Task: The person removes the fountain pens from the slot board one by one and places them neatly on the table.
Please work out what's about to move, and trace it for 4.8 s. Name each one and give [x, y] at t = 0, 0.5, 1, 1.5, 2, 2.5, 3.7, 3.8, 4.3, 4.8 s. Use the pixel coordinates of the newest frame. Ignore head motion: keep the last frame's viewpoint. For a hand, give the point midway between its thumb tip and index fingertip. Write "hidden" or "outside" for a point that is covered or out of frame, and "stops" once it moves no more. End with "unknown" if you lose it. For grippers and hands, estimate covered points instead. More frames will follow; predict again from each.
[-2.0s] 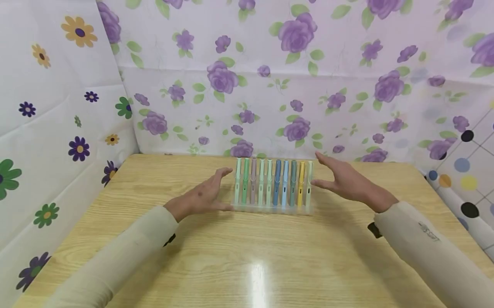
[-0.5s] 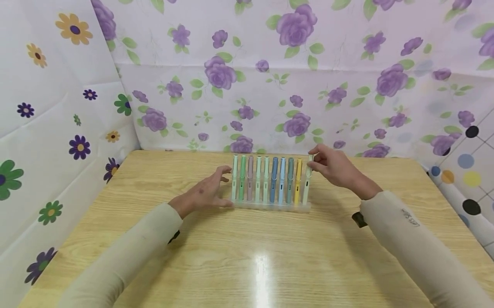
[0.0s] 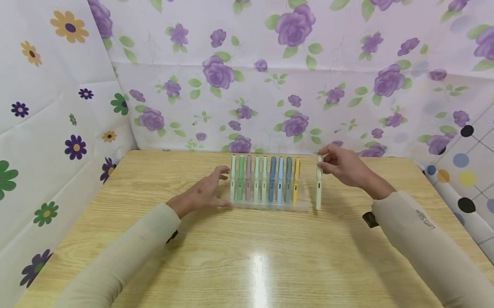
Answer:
pale green fountain pen: [319, 182] [324, 196] [327, 200] stops
yellow fountain pen: [296, 181] [296, 181] [296, 181] [296, 181] [296, 181] [296, 181] [296, 181] [296, 181] [306, 176] [329, 189]
right hand: [313, 161] [316, 173] [319, 179] [320, 181] [317, 183] [316, 176] [293, 159] [292, 161] [304, 154] [321, 162]

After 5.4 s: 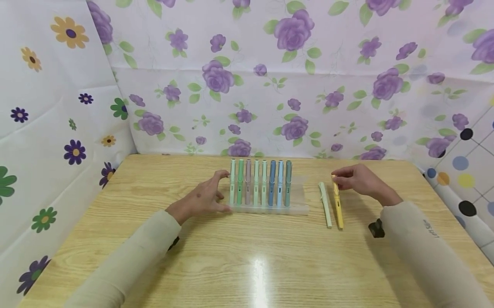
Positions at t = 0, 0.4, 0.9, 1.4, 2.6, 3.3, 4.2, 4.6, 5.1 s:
gray-teal fountain pen: [288, 184] [288, 184] [288, 184] [288, 184] [288, 184] [288, 184] [309, 182] [323, 188] [337, 194]
right hand: [327, 176] [323, 182] [321, 182] [320, 184] [294, 162] [285, 164] [306, 158] [316, 162] [328, 166]

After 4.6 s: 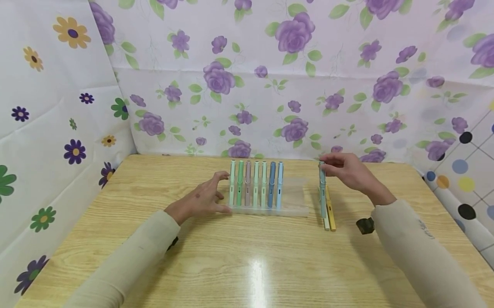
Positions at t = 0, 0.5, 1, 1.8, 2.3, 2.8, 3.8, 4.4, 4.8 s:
gray-teal fountain pen: [323, 190] [337, 196] [341, 208] [336, 210] stops
right hand: [316, 164] [327, 168] [330, 180] [325, 187] [325, 187] [324, 176] [285, 162] [278, 166] [283, 162]

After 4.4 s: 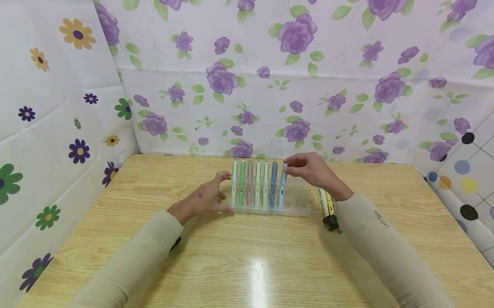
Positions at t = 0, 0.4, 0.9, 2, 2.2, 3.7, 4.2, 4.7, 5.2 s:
light blue fountain pen: [283, 187] [285, 183] [306, 183] [344, 195] [347, 199] [343, 210] stops
right hand: [280, 166] [285, 162] [303, 159] [334, 168] [337, 172] [334, 187] [333, 187] [331, 181] [313, 171]

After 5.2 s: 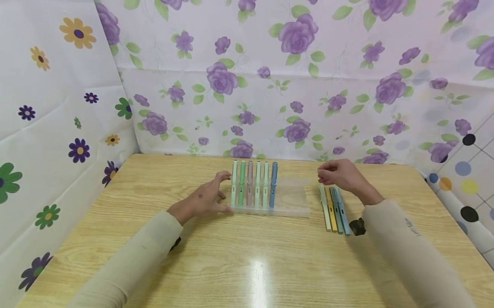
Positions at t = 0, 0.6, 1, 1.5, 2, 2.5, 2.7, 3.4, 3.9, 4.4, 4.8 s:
dark blue fountain pen: [273, 185] [273, 185] [273, 185] [273, 185] [276, 186] [287, 185] [293, 186] [320, 186] [339, 189] [349, 199] [352, 212]
right hand: [313, 171] [291, 165] [282, 162] [271, 165] [272, 167] [286, 162] [290, 162] [313, 161] [329, 162] [338, 173] [339, 184]

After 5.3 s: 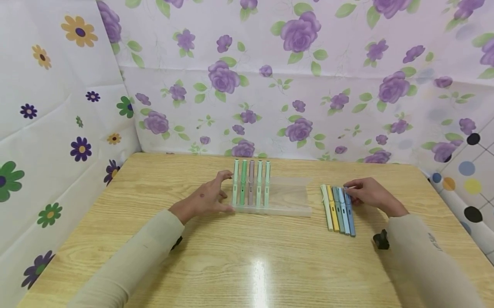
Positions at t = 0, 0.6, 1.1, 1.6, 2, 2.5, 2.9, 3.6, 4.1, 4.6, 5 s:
mint green fountain pen: [267, 184] [267, 184] [267, 184] [267, 184] [267, 184] [267, 184] [267, 184] [268, 185] [271, 186] [289, 181] [310, 182]
right hand: [339, 187] [338, 189] [340, 186] [331, 172] [311, 166] [290, 164] [277, 164] [267, 166] [270, 170] [288, 158] [307, 156]

